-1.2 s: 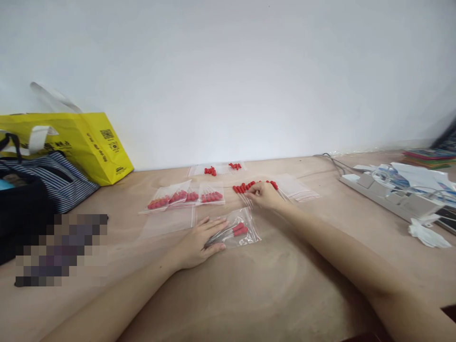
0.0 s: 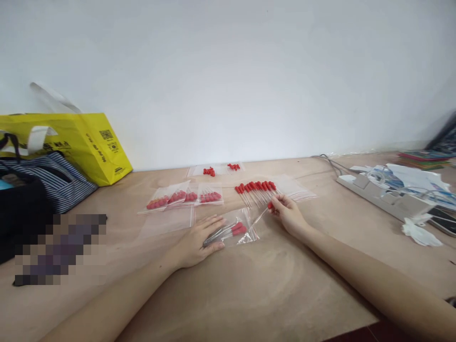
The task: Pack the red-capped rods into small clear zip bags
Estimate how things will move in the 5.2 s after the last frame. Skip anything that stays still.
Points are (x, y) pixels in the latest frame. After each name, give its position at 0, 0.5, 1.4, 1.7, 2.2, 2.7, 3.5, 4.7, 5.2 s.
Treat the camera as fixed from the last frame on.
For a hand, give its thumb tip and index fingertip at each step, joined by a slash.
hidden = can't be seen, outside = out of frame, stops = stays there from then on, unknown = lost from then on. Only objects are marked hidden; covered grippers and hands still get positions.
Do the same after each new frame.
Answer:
red-capped rod: (261, 216) (238, 234) hidden hidden hidden hidden hidden hidden hidden
red-capped rod: hidden hidden hidden hidden (269, 207) (243, 216) (227, 226) hidden hidden
red-capped rod: hidden hidden hidden hidden (238, 197) (238, 197) (238, 197) (260, 200) (264, 218)
right hand: (272, 198)/(274, 202) (255, 230)/(250, 229) (243, 183)/(241, 183) (243, 183)/(244, 184) (279, 188)/(280, 192) (258, 205)/(261, 206) (242, 211)/(244, 217) (276, 196)/(270, 194) (279, 213)/(272, 211)

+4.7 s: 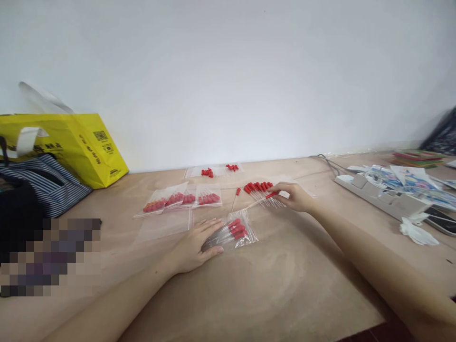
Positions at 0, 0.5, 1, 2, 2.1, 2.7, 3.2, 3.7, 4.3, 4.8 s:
clear zip bag: (229, 234) (229, 232) (229, 232) (229, 232) (229, 233) (229, 235) (231, 236) (234, 233) (246, 221) (240, 211)
red-capped rod: (259, 201) (263, 220) (253, 233) (229, 238) hidden hidden hidden hidden hidden hidden
red-capped rod: (236, 199) (236, 199) (236, 199) (236, 199) (236, 199) (233, 199) (231, 200) (238, 198) (256, 197) hidden
left hand: (222, 248)/(226, 223) (221, 247)/(225, 223) (222, 247)/(226, 223) (221, 249)/(225, 223) (221, 249)/(225, 224) (221, 249)/(226, 225) (220, 251)/(233, 227) (220, 237)/(232, 232) (239, 222)/(245, 213) (231, 226)/(237, 216)
right hand: (275, 197)/(269, 195) (278, 214)/(271, 212) (269, 228)/(264, 227) (243, 233)/(248, 234) (243, 234)/(250, 234) (235, 201)/(235, 203) (243, 201)/(237, 199) (239, 200)/(240, 194) (256, 198)/(257, 199) (253, 225)/(251, 218)

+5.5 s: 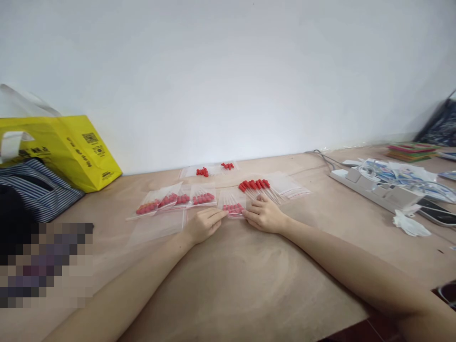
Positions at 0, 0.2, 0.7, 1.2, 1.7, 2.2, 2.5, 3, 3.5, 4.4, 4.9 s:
clear zip bag: (232, 206) (233, 205) (233, 204) (232, 204) (232, 204) (232, 202) (231, 201) (228, 194) stops
clear zip bag: hidden hidden hidden hidden hidden hidden hidden (160, 226) (203, 241) (209, 239) (213, 235)
left hand: (222, 218)/(230, 216) (222, 218)/(226, 215) (221, 217)/(222, 219) (236, 216)/(236, 218) (234, 216)/(234, 219) (217, 214)/(218, 216) (219, 213)/(222, 212) (170, 240)/(174, 224) (213, 271)/(216, 241) unknown
right hand: (246, 216)/(246, 217) (248, 213)/(248, 216) (247, 214)/(249, 217) (242, 216)/(245, 218) (244, 214)/(247, 219) (250, 210)/(251, 215) (241, 211)/(241, 213) (234, 199)/(231, 203) (242, 231)/(236, 228) (244, 271)/(225, 240) (248, 269)/(229, 248)

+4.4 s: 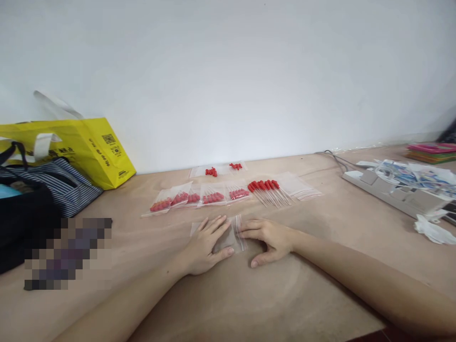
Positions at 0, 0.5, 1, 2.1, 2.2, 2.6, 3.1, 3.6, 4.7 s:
clear zip bag: (218, 237) (222, 233) (225, 232) (224, 233) (224, 233) (226, 233) (227, 230) (229, 231) (233, 230)
red-capped rod: hidden hidden hidden (257, 210) (252, 212) (230, 235) (227, 229) (230, 237) (231, 235)
right hand: (254, 269)/(234, 239) (257, 268)/(238, 246) (263, 185)/(268, 187) (263, 198)/(268, 196) (259, 201)/(263, 201) (243, 232)/(241, 228) (244, 224)/(245, 225) (248, 222)/(248, 227) (280, 182)/(282, 187)

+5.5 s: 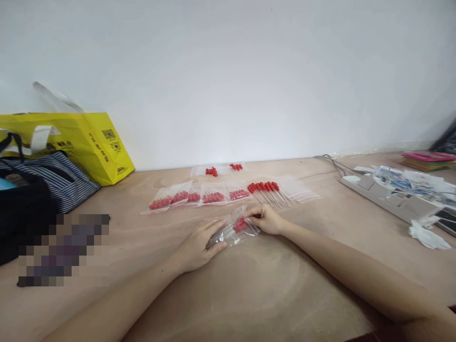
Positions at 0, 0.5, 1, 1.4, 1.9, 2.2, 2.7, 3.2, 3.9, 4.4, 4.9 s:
red-capped rod: hidden hidden (273, 194) (260, 214) (255, 215) (242, 218) (229, 226) hidden hidden hidden hidden
red-capped rod: hidden hidden hidden hidden hidden hidden hidden hidden (271, 195) (260, 209) (235, 223)
right hand: (245, 222)/(244, 224) (260, 182)/(261, 182) (276, 174)/(276, 179) (270, 194)/(272, 201) (269, 201)/(269, 203) (255, 208)/(258, 205) (239, 216)/(244, 217) (263, 184)/(263, 186) (269, 176)/(270, 174) (270, 192)/(272, 196) (248, 215)/(249, 215)

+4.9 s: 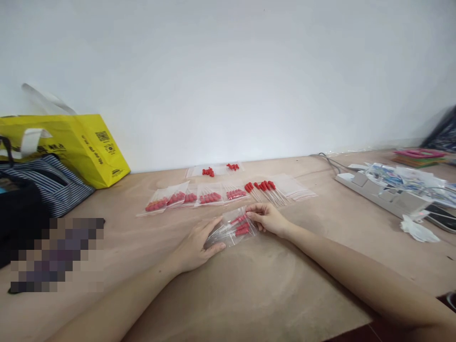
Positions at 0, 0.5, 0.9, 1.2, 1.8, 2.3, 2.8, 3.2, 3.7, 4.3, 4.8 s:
red-capped rod: hidden hidden hidden hidden (269, 207) (260, 219) (250, 225) (237, 235) (229, 231) hidden hidden
right hand: (245, 215)/(246, 215) (242, 217)/(240, 220) (261, 183)/(268, 181) (263, 184)/(266, 184) (276, 188)/(272, 188) (266, 202)/(267, 202) (262, 216)/(265, 214) (253, 231)/(251, 228) (248, 224)/(249, 223) (246, 230)/(245, 229) (244, 230)/(240, 220)

